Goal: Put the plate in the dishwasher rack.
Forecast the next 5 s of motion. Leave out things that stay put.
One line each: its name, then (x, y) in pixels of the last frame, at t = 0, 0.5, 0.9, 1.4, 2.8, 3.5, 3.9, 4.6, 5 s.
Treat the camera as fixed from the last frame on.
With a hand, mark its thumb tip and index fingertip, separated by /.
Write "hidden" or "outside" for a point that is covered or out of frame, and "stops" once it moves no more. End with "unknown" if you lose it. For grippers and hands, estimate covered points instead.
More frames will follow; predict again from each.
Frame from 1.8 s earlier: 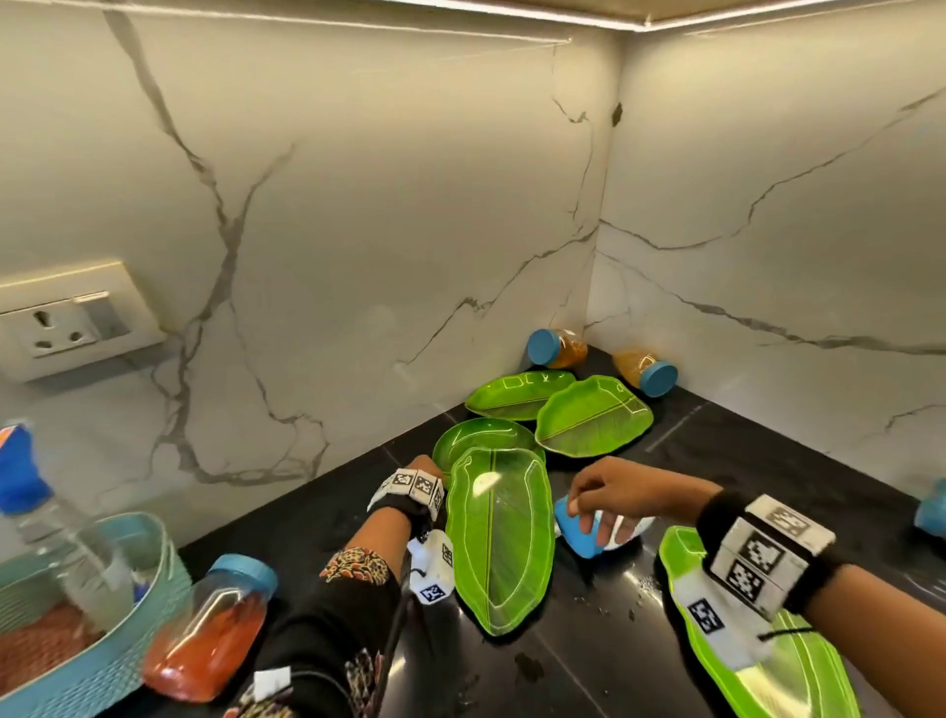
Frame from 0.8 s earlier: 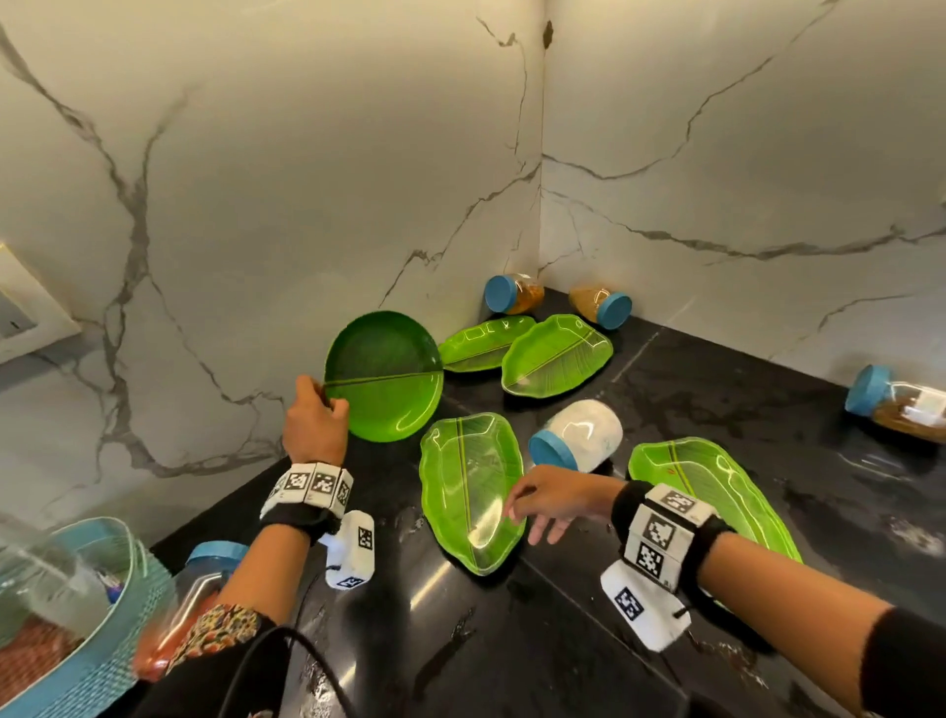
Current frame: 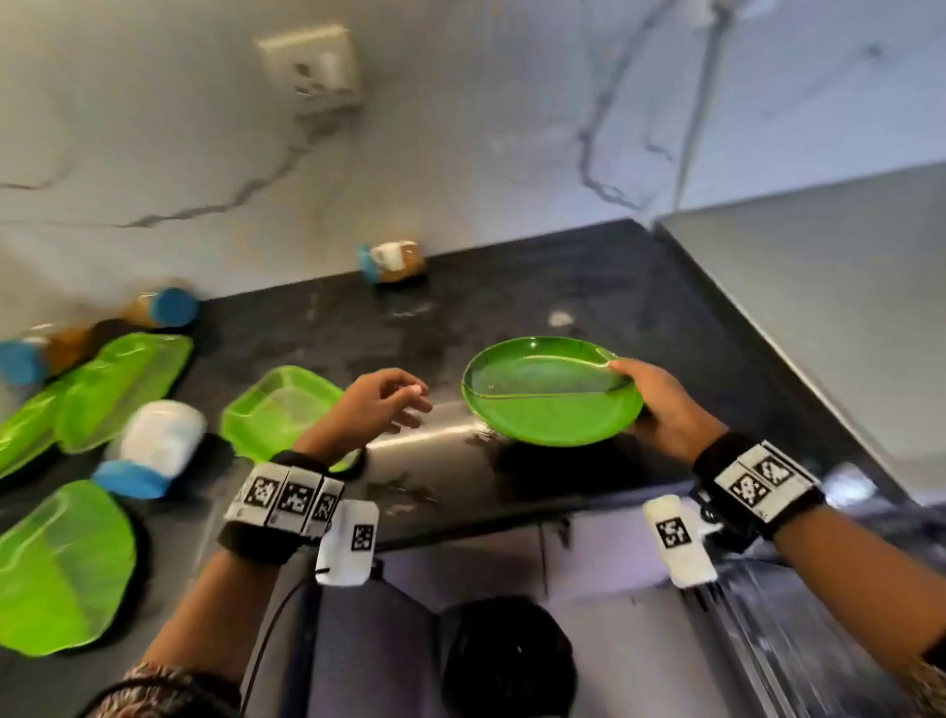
round green plate: (551, 391) outside outside outside outside stops
green leaf-shaped plate: (284, 416) (284, 416) (284, 416) (284, 416) (284, 416) (284, 416) (284, 416) (265, 418) (186, 447)
left hand: (410, 385)/(418, 392) outside outside (941, 709)/outside (881, 658)/(926, 683) (413, 580)/(435, 567) (192, 610)/(208, 593) (138, 606)/(152, 579) (102, 525)/(128, 513)
right hand: (601, 361)/(587, 364) outside outside outside outside (598, 559)/(587, 571) (336, 493)/(339, 506) (320, 418)/(321, 409) (244, 410)/(244, 412)

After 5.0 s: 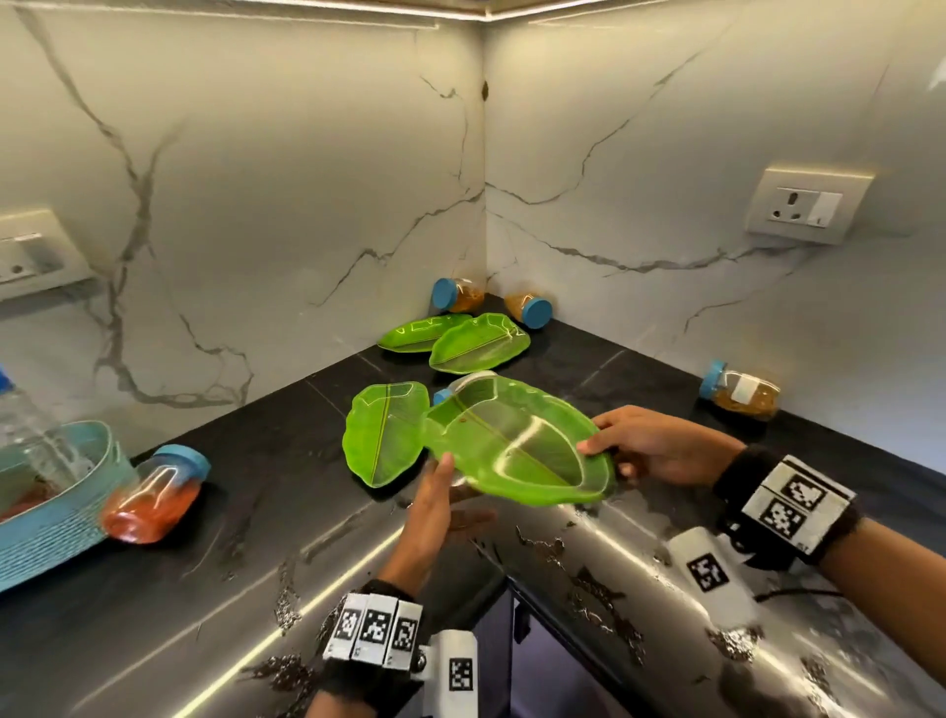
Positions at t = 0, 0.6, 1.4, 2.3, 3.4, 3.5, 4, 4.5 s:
green leaf-shaped plate: (517, 440) (228, 472) (250, 461) outside outside outside outside outside
green leaf-shaped plate: (386, 432) (386, 432) (380, 413) hidden hidden hidden hidden hidden
left hand: (454, 451)/(460, 450) (199, 493)/(219, 480) (208, 474)/(220, 465) outside outside outside outside outside
right hand: (576, 454)/(575, 455) (438, 469)/(445, 474) (421, 424)/(419, 422) unknown

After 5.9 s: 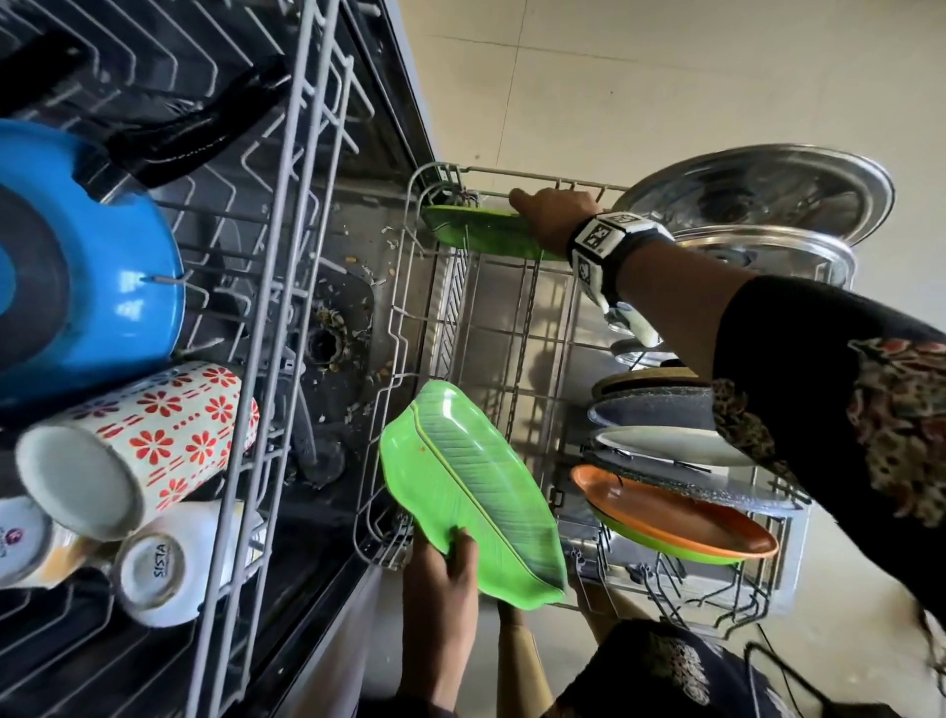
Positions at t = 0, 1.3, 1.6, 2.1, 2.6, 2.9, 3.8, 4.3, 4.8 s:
green leaf-shaped plate: (473, 493) (494, 230) (488, 233) (494, 260) (517, 265) stops
green leaf-shaped plate: (495, 232) hidden hidden (519, 227) stops
left hand: (460, 528)/(468, 530) (456, 508)/(473, 496) (443, 503)/(461, 490) (447, 512)/(466, 501) (464, 611)/(472, 594) outside unknown
right hand: (532, 218)/(522, 201) (518, 221)/(485, 190) (510, 232)/(483, 205) (523, 246)/(497, 228) (547, 374)/(524, 361) (538, 652)/(515, 650) unknown

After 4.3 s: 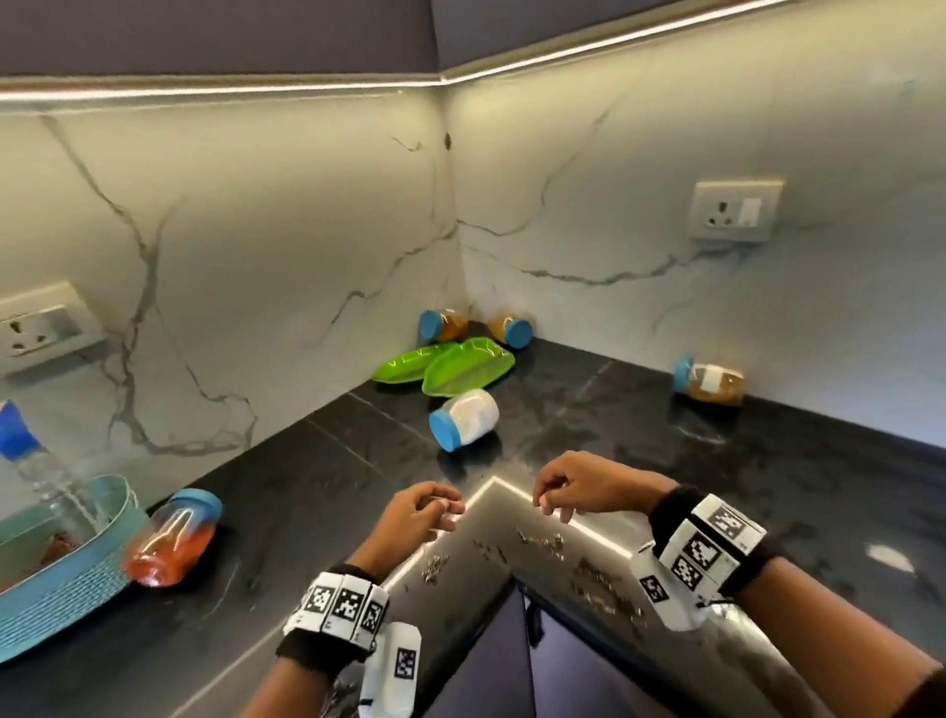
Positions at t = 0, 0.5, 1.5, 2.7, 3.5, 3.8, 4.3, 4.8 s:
green leaf-shaped plate: (469, 367) (469, 367) (470, 353) (583, 332) (768, 392) outside hidden hidden
green leaf-shaped plate: (409, 364) (409, 364) (409, 364) (423, 362) (542, 345) (774, 643) outside outside
left hand: (440, 508)/(459, 506) (402, 422)/(413, 422) (422, 364)/(421, 364) (381, 358)/(381, 358) (466, 321)/(471, 330) (702, 458)/(718, 480) outside outside
right hand: (545, 504)/(538, 513) (525, 412)/(522, 421) (520, 338)/(521, 337) (608, 292)/(599, 296) (800, 411)/(800, 386) outside unknown

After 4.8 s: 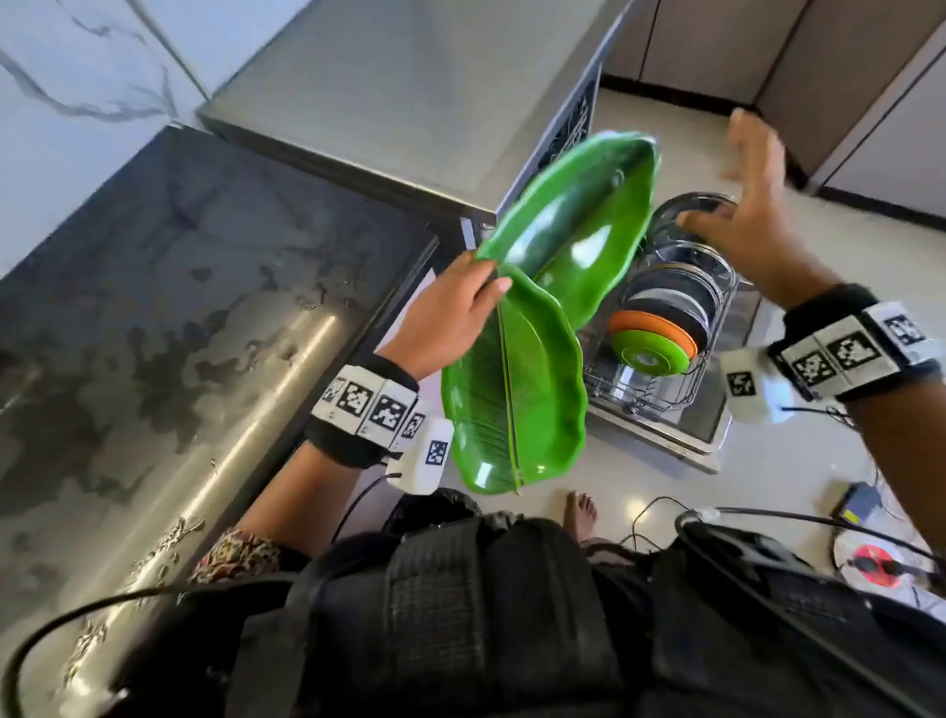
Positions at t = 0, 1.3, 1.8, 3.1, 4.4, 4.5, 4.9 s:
green leaf-shaped plate: (576, 222) (654, 148) (603, 188) (609, 179) stops
green leaf-shaped plate: (511, 388) (572, 275) (562, 291) (566, 275) (575, 258) (570, 261) (594, 230)
left hand: (507, 279)/(492, 291) (564, 266)/(546, 277) (553, 286)/(538, 299) (543, 252)/(547, 254) (541, 253)/(537, 259) (541, 253)/(537, 260) (557, 252)/(544, 245)
right hand: (675, 221)/(721, 134) (659, 218)/(654, 206) (606, 223)/(594, 208) (582, 275)/(573, 258) (611, 261)/(628, 227) (598, 258)/(594, 232) (612, 230)/(601, 220)

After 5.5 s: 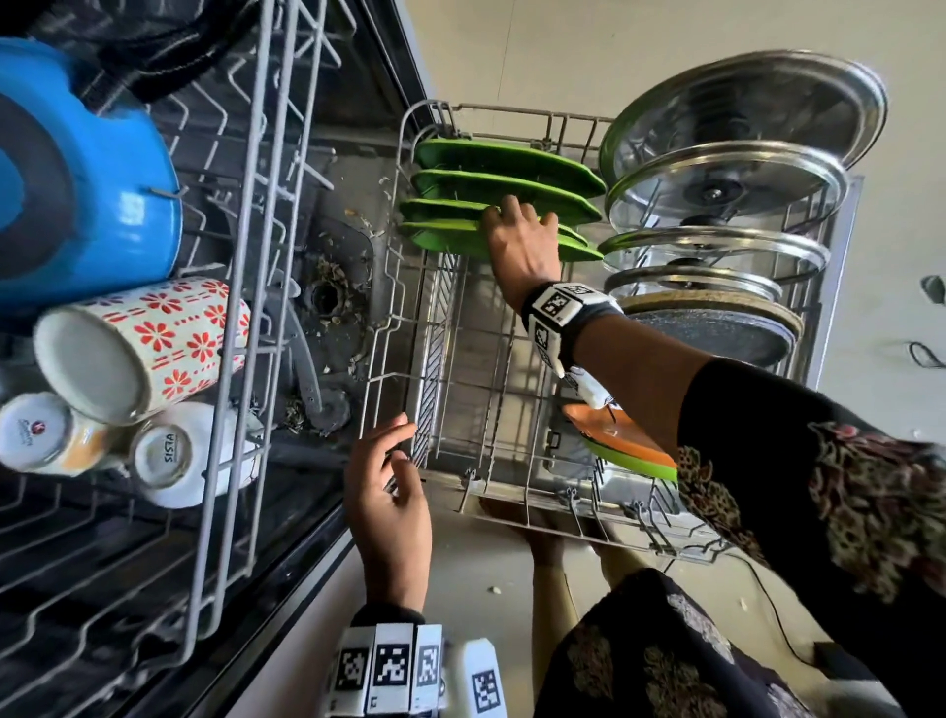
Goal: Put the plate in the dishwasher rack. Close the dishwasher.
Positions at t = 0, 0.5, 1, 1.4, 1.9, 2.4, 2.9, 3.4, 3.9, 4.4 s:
left hand: (395, 457)/(412, 426) (405, 461)/(425, 435) (469, 686)/(478, 669) outside outside unknown
right hand: (502, 238)/(491, 214) (517, 262)/(505, 231) (554, 494)/(524, 487) outside outside unknown

